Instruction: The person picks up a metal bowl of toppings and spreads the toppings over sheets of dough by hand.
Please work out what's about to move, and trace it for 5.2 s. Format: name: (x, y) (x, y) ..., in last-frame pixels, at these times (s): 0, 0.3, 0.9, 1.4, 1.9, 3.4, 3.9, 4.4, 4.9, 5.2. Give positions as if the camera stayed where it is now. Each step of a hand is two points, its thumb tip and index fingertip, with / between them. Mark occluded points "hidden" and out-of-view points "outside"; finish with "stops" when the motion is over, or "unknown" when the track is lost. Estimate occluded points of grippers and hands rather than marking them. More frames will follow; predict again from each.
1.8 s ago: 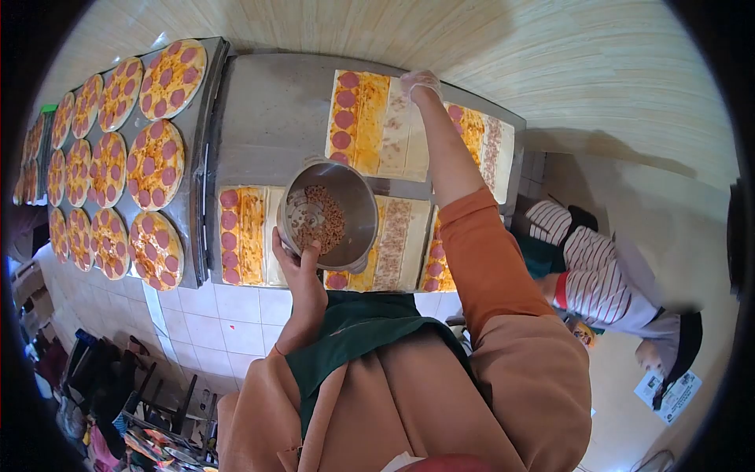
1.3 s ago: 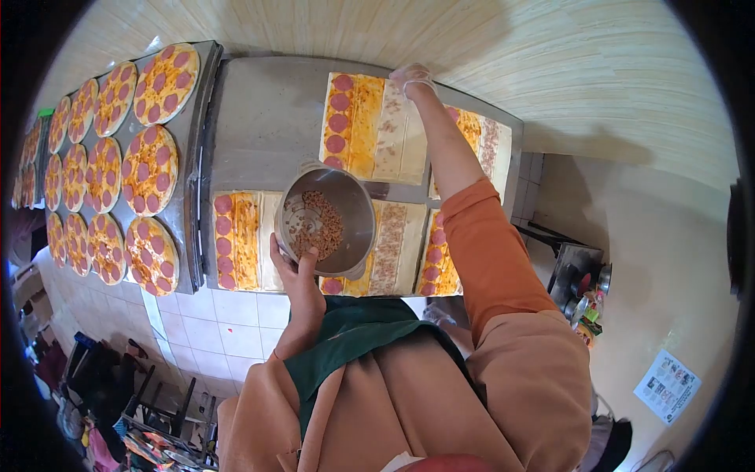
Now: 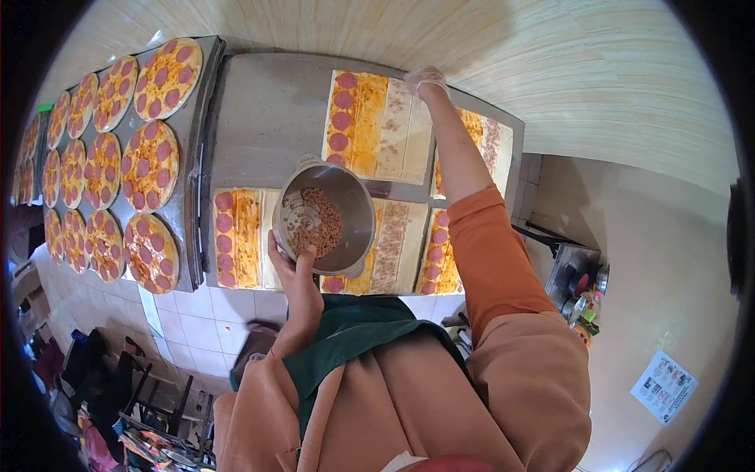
metal bowl of toppings: (324, 217) (323, 220) (320, 225) (317, 229) (315, 233) (334, 230) (349, 222) (321, 221) (315, 225) (313, 229)
right hand: (407, 82)/(413, 83) (405, 83)/(410, 85) (417, 99)/(423, 100) (412, 105)/(417, 107) (399, 109)/(404, 111) (345, 230)/(350, 220) (357, 226)/(354, 220) (408, 143)/(410, 144) (397, 126)/(405, 131) (404, 136)/(411, 141)

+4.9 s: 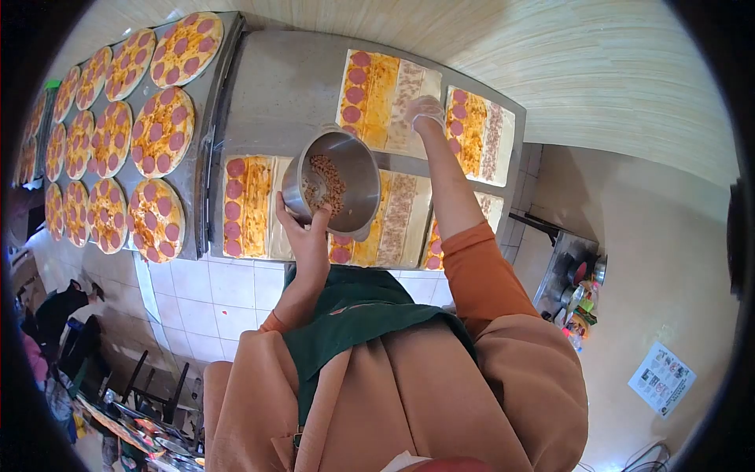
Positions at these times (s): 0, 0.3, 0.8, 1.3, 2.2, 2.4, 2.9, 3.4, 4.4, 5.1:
metal bowl of toppings: (332, 182) (329, 185) (325, 192) (323, 195) (320, 200) (320, 199) (321, 201) (317, 202) (316, 202) (328, 200)
right hand: (407, 103)/(414, 109) (414, 113)/(420, 118) (413, 132)/(416, 133) (406, 144)/(407, 144) (400, 123)/(407, 125) (401, 124)/(406, 127) (402, 126)/(405, 129) (398, 125)/(404, 128) (398, 130)/(392, 129) (397, 142)/(390, 140)

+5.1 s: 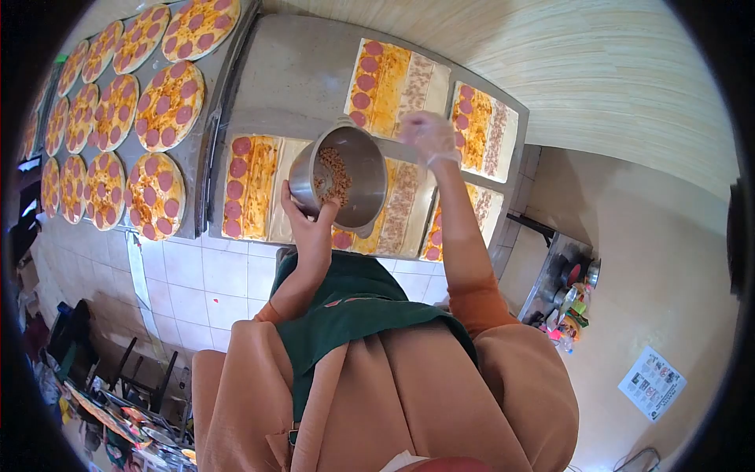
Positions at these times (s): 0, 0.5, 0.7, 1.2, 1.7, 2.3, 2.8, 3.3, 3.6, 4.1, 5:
metal bowl of toppings: (339, 178) (364, 173) (366, 165) (356, 164) (352, 167) (351, 173) (348, 175) (342, 172) (346, 166) stops
left hand: (333, 200)/(290, 181) (367, 196)/(318, 173) (371, 186)/(322, 164) (354, 184)/(307, 170) (348, 189)/(302, 174) (345, 194)/(303, 178) (342, 196)/(300, 179) (334, 194)/(293, 178) (337, 189)/(297, 173) unknown
right hand: (409, 127)/(402, 125) (357, 193)/(357, 182) (388, 160)/(382, 159) (424, 125)/(424, 123) (423, 136)/(422, 133) (420, 142)/(420, 139) (412, 131)/(414, 128) (431, 91)/(436, 93) (425, 86)/(432, 89) (431, 74)/(436, 75) (429, 80)/(431, 78)

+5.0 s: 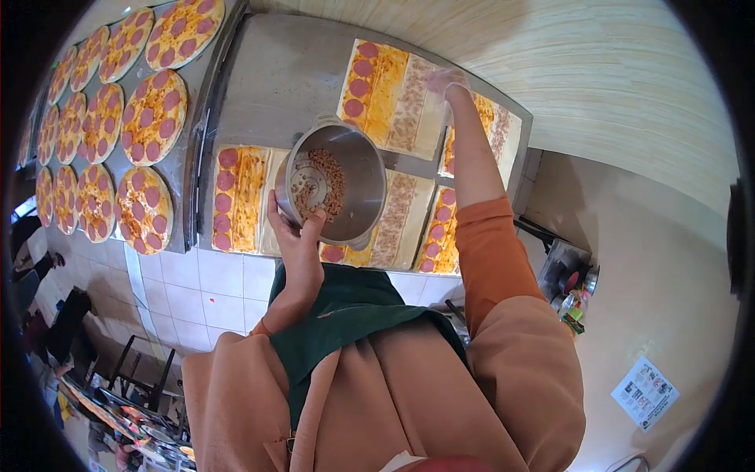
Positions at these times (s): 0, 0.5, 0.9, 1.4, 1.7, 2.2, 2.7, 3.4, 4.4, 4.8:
metal bowl of toppings: (332, 184) (321, 226) (325, 299) (323, 377) (285, 367) (243, 317) (204, 302) (193, 301) stops
left hand: (319, 211)/(277, 190) (301, 252)/(270, 214) (291, 326)/(270, 274) (298, 400)/(267, 359) (274, 393)/(239, 364) (226, 341)/(205, 308) (190, 314)/(175, 285) (178, 315)/(165, 283) stops
right hand: (428, 84)/(430, 81) (341, 215)/(327, 200) (314, 284)/(312, 260) (301, 365)/(296, 352) (285, 360)/(288, 344) (234, 332)/(241, 320) (271, 251)/(277, 244) (281, 191)/(289, 193) (274, 148)/(289, 150) (286, 144)/(297, 144)

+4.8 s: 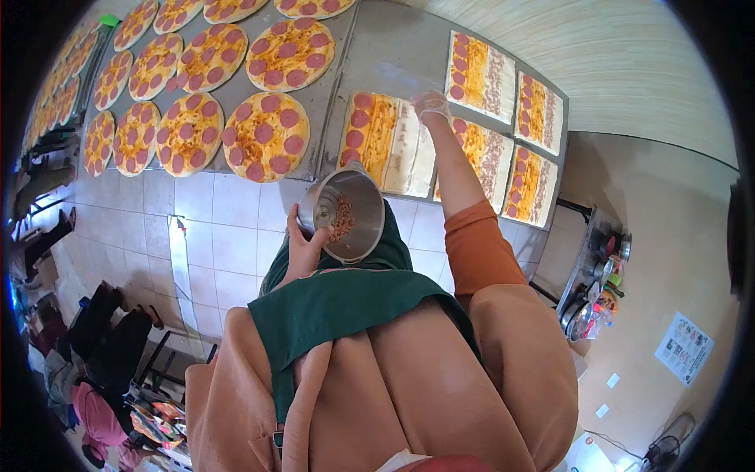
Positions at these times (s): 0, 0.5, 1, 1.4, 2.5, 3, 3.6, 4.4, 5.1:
metal bowl of toppings: (342, 215) (342, 214) (340, 212) (338, 211) (333, 210) (332, 211) (329, 209) (353, 192) (344, 196)
right hand: (413, 96)/(418, 100) (417, 100)/(424, 103) (429, 106)/(431, 108) (429, 105)/(432, 107) (417, 111)/(420, 112) (420, 101)/(422, 102) (423, 114)/(426, 115) (355, 196)/(360, 184) (393, 180)/(392, 176)

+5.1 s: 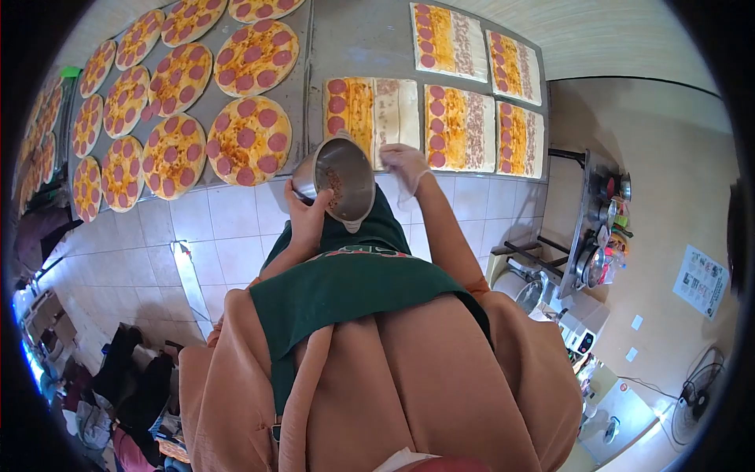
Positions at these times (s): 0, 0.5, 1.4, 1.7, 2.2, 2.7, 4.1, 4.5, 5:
left hand: (327, 191)/(294, 180) (320, 197)/(290, 187) stops
right hand: (381, 155)/(380, 152) (396, 158)/(399, 154) (400, 92)/(403, 94) (399, 101)/(403, 104) (394, 109)/(396, 112) (391, 93)/(396, 94) (393, 126)/(393, 126) (387, 123)/(387, 123) (389, 147)/(389, 150)

